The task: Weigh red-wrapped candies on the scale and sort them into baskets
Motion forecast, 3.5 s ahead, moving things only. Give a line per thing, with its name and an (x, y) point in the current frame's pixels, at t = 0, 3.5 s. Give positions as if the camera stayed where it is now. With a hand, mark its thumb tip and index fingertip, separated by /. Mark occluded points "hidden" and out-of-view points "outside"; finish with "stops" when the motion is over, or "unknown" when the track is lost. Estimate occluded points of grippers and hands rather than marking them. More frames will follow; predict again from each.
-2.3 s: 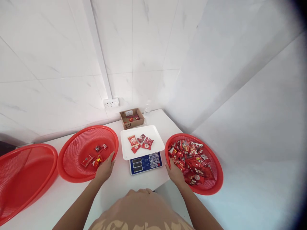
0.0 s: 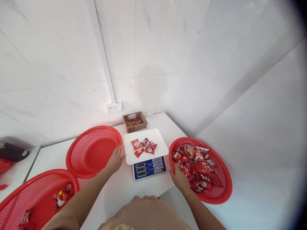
left hand: (126, 153)/(123, 145) (116, 162)/(114, 159)
right hand: (171, 168)/(174, 162) (178, 170)/(180, 162)

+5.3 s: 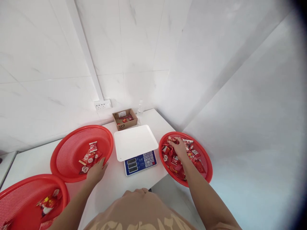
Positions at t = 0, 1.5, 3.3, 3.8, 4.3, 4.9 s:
small red and white candy: hidden hidden hidden hidden (168, 161) (142, 145)

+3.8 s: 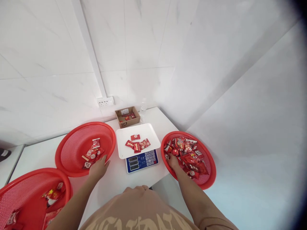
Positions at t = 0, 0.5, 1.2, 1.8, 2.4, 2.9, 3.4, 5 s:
red plastic basket: (86, 149) (86, 149) (86, 149) (86, 149) (89, 153) (89, 156) (90, 152) (90, 149)
small red and white candy: hidden (169, 160) (144, 143) (138, 142) stops
left hand: (108, 160)/(106, 157) (108, 160)/(106, 156) (108, 160)/(106, 156) (108, 158)/(107, 156) (103, 172)/(104, 168) (85, 174)/(83, 178) (93, 175)/(91, 173) (85, 172)/(83, 174)

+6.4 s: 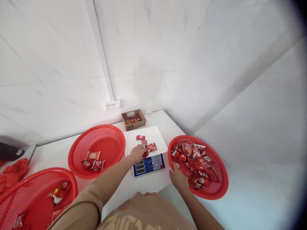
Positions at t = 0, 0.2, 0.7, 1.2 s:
red candy with pale lettering: (141, 149) (140, 152) (110, 145) (115, 147)
red candy with pale lettering: (145, 154) (143, 154) (113, 145) (117, 147)
left hand: (143, 156)/(146, 153) (140, 158)/(144, 155) (116, 142)/(111, 142) (112, 142)/(112, 142)

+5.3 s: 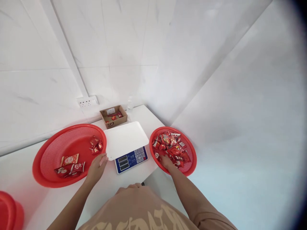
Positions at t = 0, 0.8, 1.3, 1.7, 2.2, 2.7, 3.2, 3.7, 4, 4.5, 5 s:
dark red candy packet: hidden hidden (138, 159) (134, 153) (134, 141) stops
dark red candy with white logo: hidden hidden (130, 150) (118, 150) (123, 155) (127, 141) (127, 135) stops
small orange-red candy: hidden hidden hidden (124, 157) (120, 171) (117, 178) (120, 173) (125, 168) (129, 148) (129, 145) (129, 145)
red candy with yellow lettering: hidden hidden hidden (126, 155) (123, 168) (120, 172) (119, 168) (116, 159) (116, 160) (121, 160) (121, 157)
left hand: (106, 158)/(105, 155) (84, 167)/(80, 162) (130, 147)/(135, 148) (118, 148)/(122, 147) (125, 155)/(126, 159) (121, 164)/(121, 165) (121, 157)/(119, 159) (118, 160)/(113, 154) (118, 160)/(115, 156) (119, 155)/(121, 160) (122, 157)/(123, 159)

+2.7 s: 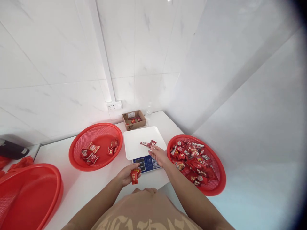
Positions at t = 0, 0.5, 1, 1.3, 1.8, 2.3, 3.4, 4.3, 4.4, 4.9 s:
dark red candy with white logo: (145, 144) (145, 137) stops
small orange-red candy: (134, 177) (137, 173) (142, 170) (146, 151) (146, 148) stops
red candy with yellow lettering: (138, 172) (138, 167) (135, 158) (135, 159) (140, 160) (140, 157) (145, 149) (138, 148) stops
left hand: (139, 164)/(139, 165) (140, 157)/(138, 159) (137, 159)/(133, 153) (137, 159)/(134, 156) (139, 155)/(140, 160) (142, 156)/(142, 159) (138, 146)/(147, 153) (141, 149)/(140, 150) (141, 148)/(140, 147) (138, 146)/(137, 143)
right hand: (149, 148)/(150, 146) (136, 172)/(136, 171) (144, 168)/(145, 167) (150, 153)/(151, 151) (141, 160)/(141, 160) (141, 158)/(142, 159) (149, 150)/(147, 155) (154, 151)/(152, 147) (154, 148)/(153, 144) (147, 140)/(147, 137)

